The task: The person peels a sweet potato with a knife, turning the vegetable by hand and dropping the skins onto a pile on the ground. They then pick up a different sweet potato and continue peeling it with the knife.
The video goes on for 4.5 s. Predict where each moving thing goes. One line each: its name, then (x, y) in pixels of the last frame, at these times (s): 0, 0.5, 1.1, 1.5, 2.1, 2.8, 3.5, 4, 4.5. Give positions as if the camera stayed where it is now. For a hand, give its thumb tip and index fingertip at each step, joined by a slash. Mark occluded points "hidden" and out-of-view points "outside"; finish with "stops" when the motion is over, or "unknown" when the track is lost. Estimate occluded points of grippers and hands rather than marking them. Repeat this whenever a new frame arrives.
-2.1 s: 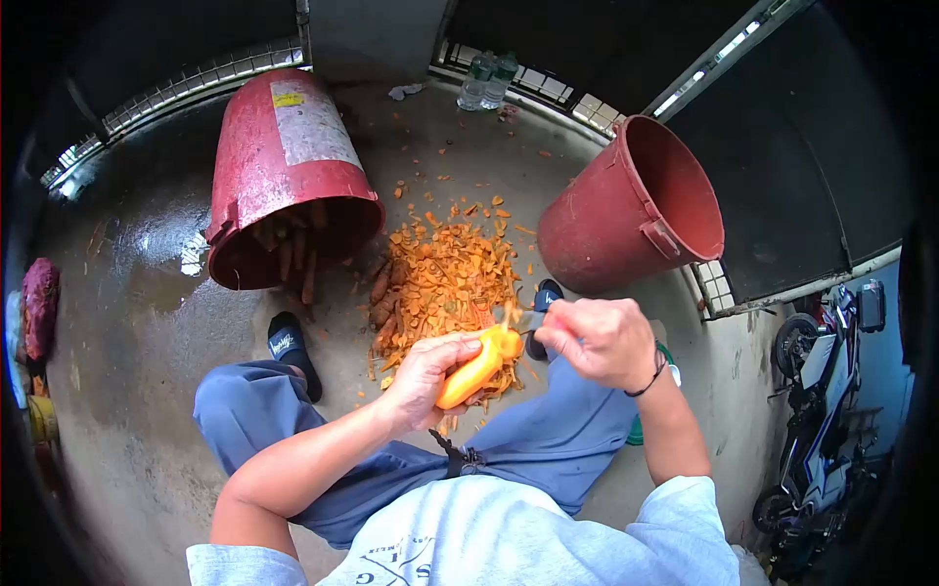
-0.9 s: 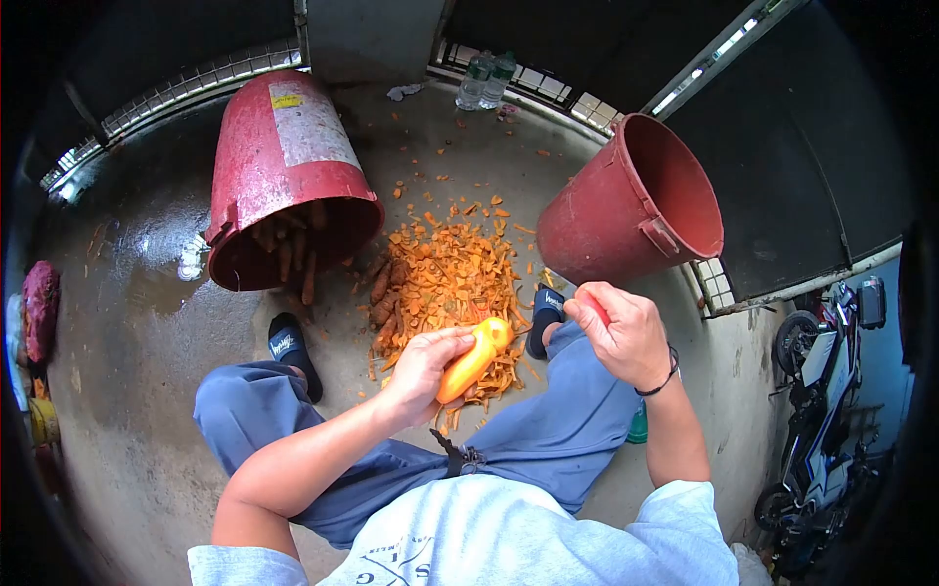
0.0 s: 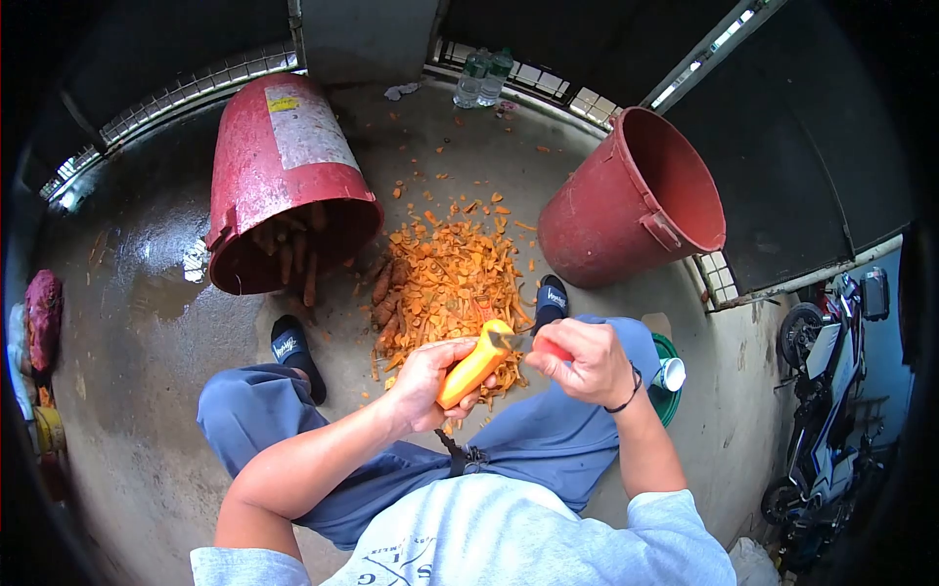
peeled orange sweet potato: (475, 365) (480, 370) (483, 370) (478, 358) (517, 386) (466, 361) (456, 355) (465, 360) (469, 361)
knife with red handle: (543, 346) (551, 351) (592, 317) (565, 296) (612, 378) (530, 368) (489, 347) (508, 344) (508, 346)
left hand: (467, 339)/(491, 354) (475, 345)/(499, 353) (475, 345)/(496, 360) (466, 333)/(488, 345) (506, 358)/(533, 378) (450, 336)/(475, 349) (435, 332)/(461, 344) (442, 339)/(466, 344) (451, 339)/(468, 341)
right hand: (533, 359)/(546, 339) (538, 358)/(559, 348) (580, 321)/(590, 317) (559, 297)/(549, 301) (615, 387)/(588, 378) (531, 380)/(540, 370) (487, 359)/(503, 351) (499, 351)/(518, 347) (502, 355)/(520, 351)

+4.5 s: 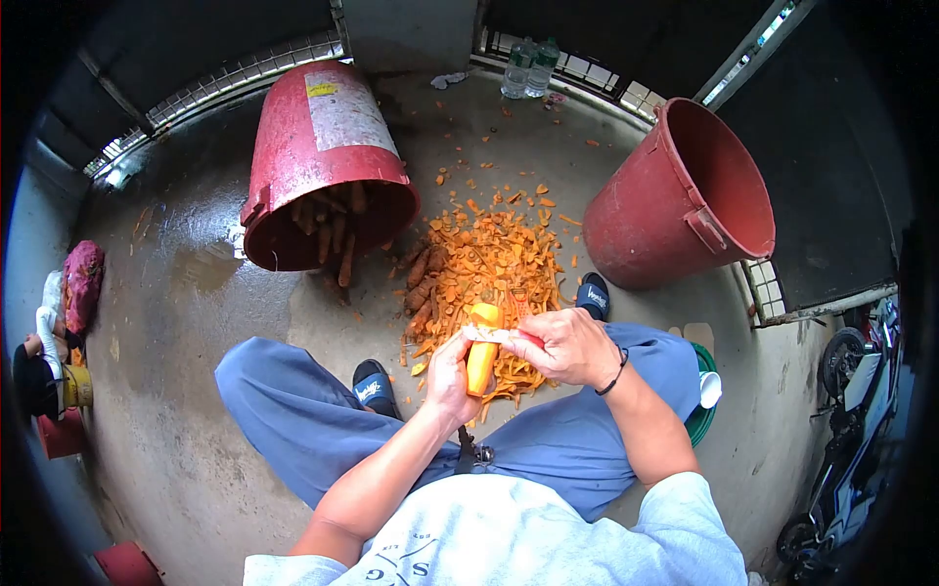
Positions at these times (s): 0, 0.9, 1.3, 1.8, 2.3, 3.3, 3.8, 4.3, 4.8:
knife with red handle: (519, 337) (526, 319) (535, 304) (535, 322) (530, 331) (515, 329) (517, 326) (522, 320) (525, 315)
left hand: (463, 326)/(483, 329) (472, 324)/(491, 335) (488, 331)/(504, 341) (482, 326)/(497, 329) (493, 342)/(495, 321) (486, 333)/(490, 313) (485, 330)/(490, 316) (485, 331)/(491, 316) (490, 334)/(497, 312)
right hand: (511, 346)/(533, 344) (512, 331)/(526, 324) (514, 328)/(535, 312) (527, 325)/(538, 330) (522, 333)/(535, 340) (519, 336)/(519, 321) (516, 331)/(524, 329) (522, 328)/(540, 333) (523, 324)/(533, 326)

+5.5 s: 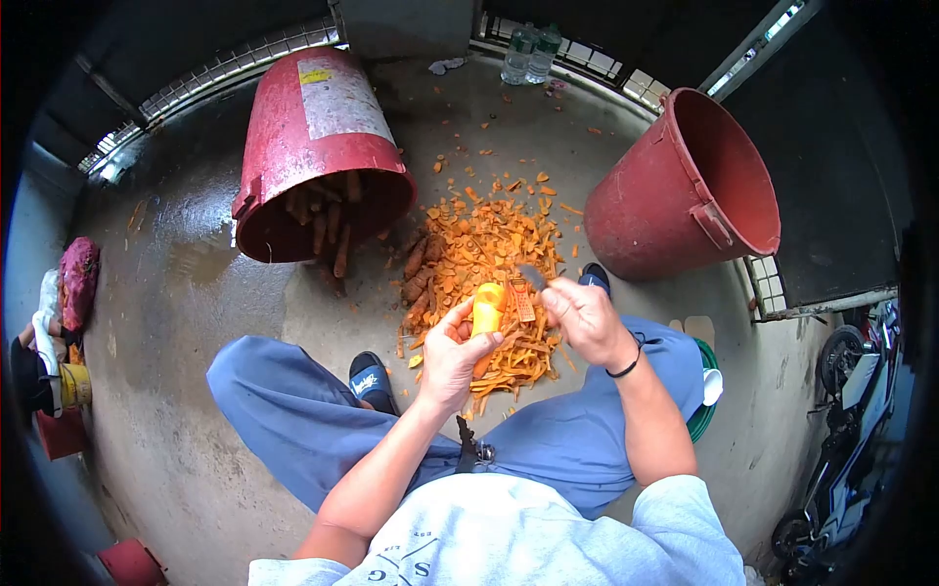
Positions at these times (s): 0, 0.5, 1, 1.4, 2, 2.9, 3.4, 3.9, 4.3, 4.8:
knife with red handle: (549, 294) (521, 313) (523, 314) (517, 325) (527, 314) (520, 309) (523, 307) (519, 314) stops
right hand: (546, 300)/(553, 304) (520, 322)/(531, 324) (520, 329)/(530, 327) (521, 334)/(521, 318) (524, 313)/(530, 301) (518, 320)/(529, 323) (522, 317)/(533, 322) (517, 325)/(532, 332) (520, 332)/(538, 335) (522, 332)/(523, 318)

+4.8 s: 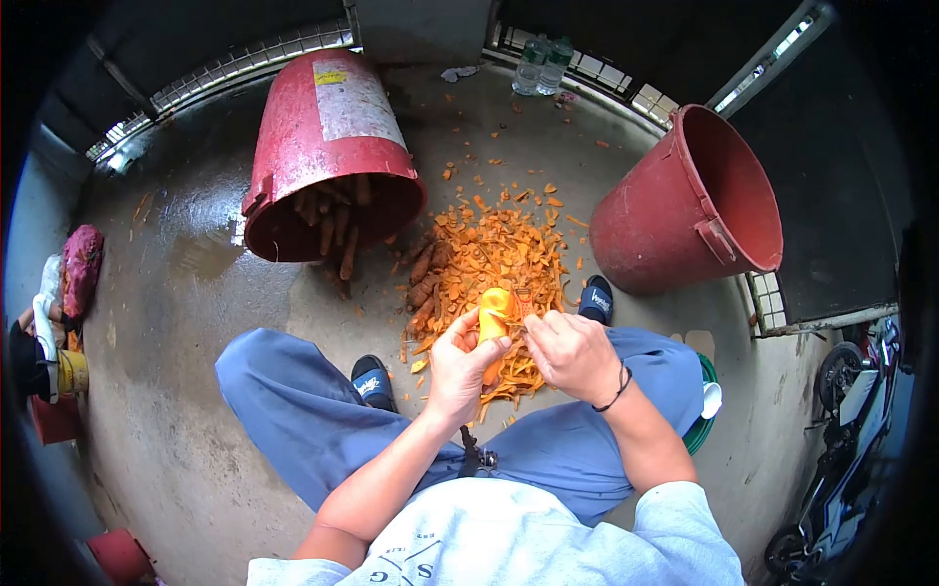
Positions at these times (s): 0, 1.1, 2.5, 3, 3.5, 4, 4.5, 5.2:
peeled orange sweet potato: (493, 327) (513, 330) (529, 337) (520, 330) (521, 331) (507, 317) (512, 320) (512, 325)
knife with red handle: (528, 328) (559, 302) (588, 324) (597, 307) (601, 300) (553, 324) (549, 329) (594, 292)
left hand: (505, 341)/(491, 310) (522, 344)/(505, 308) (530, 358)/(510, 318) (510, 354)/(507, 326) (507, 355)/(502, 325) (515, 341)/(494, 320) (509, 345)/(494, 322) (518, 348)/(498, 335)
right hand: (531, 340)/(532, 327) (530, 318)/(543, 300) (563, 334)/(553, 301) (569, 283)/(572, 281) (575, 285)/(584, 284) (538, 335)/(558, 313) (537, 339)/(559, 335) (574, 289)/(590, 297)

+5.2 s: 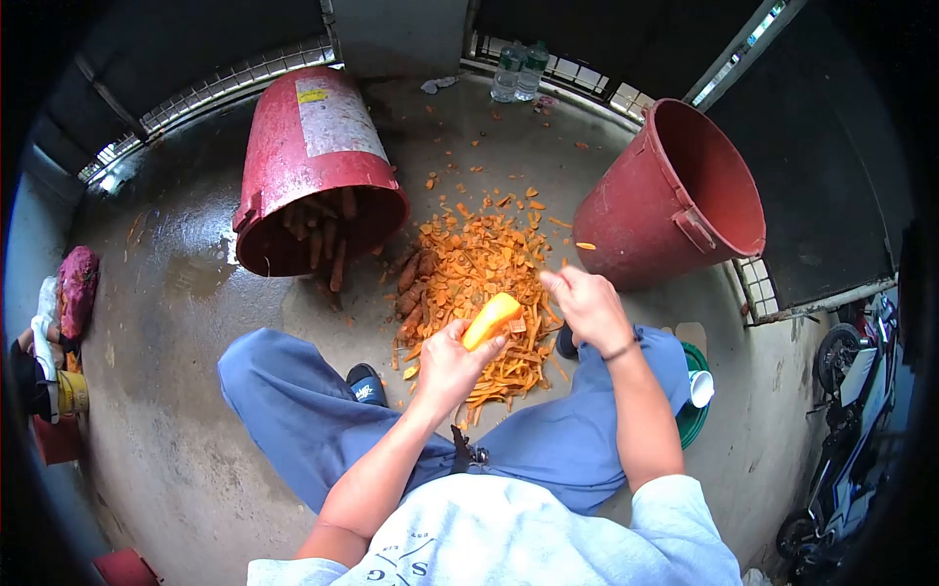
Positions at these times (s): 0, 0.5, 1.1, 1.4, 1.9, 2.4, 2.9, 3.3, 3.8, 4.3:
peeled orange sweet potato: (490, 321) (497, 327) (501, 324) (487, 314) (494, 288) (482, 322) (477, 312) (445, 299) (490, 287) (712, 143)
knife with red handle: (568, 286) (586, 265) (540, 305) (544, 303) (549, 302) (526, 336) (516, 341) (523, 313) (614, 249) (651, 252)
left hand: (496, 343)/(477, 332) (502, 353)/(484, 335) (479, 320)/(479, 315) (434, 298)/(445, 310) (473, 310)/(457, 277) (451, 309)/(457, 301) (480, 319)/(466, 294) (469, 300)/(453, 302) (493, 284)/(493, 275) (737, 128)/(709, 113)
right hand: (548, 283)/(565, 291) (565, 269)/(577, 253) (516, 337)/(509, 304) (513, 325)/(509, 301) (535, 283)/(514, 287) (508, 301)/(477, 328) (503, 301)/(471, 325) (510, 300)/(500, 291) (606, 243)/(604, 231) (659, 252)/(658, 256)

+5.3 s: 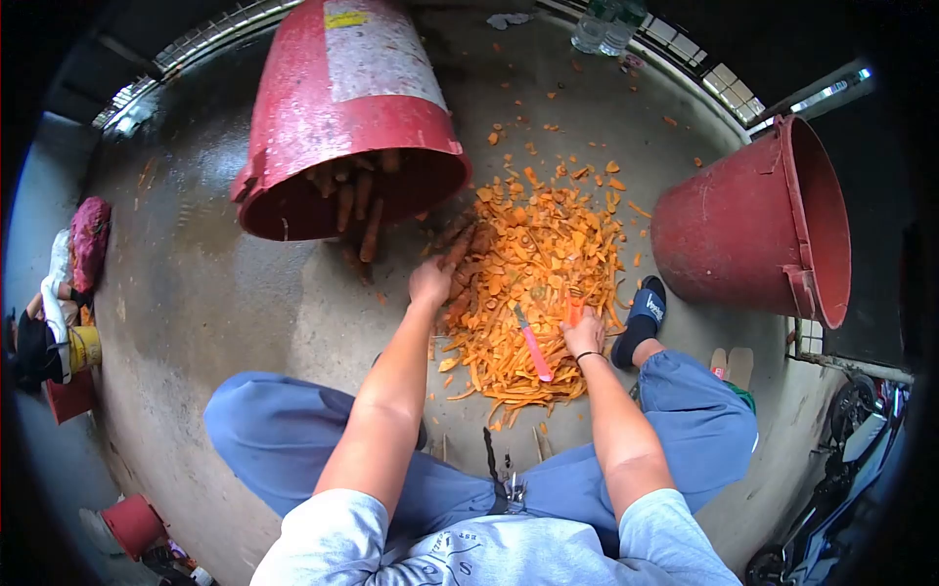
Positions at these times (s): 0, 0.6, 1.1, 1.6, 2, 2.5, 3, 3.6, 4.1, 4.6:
orange plastic peeler: (574, 312) (567, 312) (634, 260) (577, 416) (577, 394) (662, 282) (573, 418) (568, 417) (654, 303) (571, 425)
tapered brown sweet potato: (458, 249) (446, 247) (484, 263) (511, 369) (534, 369) (526, 390) (535, 387) (531, 388) (548, 419) (524, 391)
left hand: (453, 265)/(442, 259) (452, 260)/(437, 259) (471, 251)/(492, 262) (510, 352)/(534, 363) (534, 348)/(542, 365) (511, 367)/(536, 388) (528, 367)/(544, 384) (525, 367)/(542, 385) (547, 401)/(558, 418) (520, 367)/(537, 385)
right hand: (564, 325)/(583, 312) (561, 319)/(569, 315) (635, 252)/(630, 243) (595, 431)/(589, 412) (587, 414)/(591, 394) (668, 288)/(676, 283) (584, 432)/(589, 408) (578, 431)/(586, 411) (661, 301)/(679, 295) (580, 441)/(596, 419)

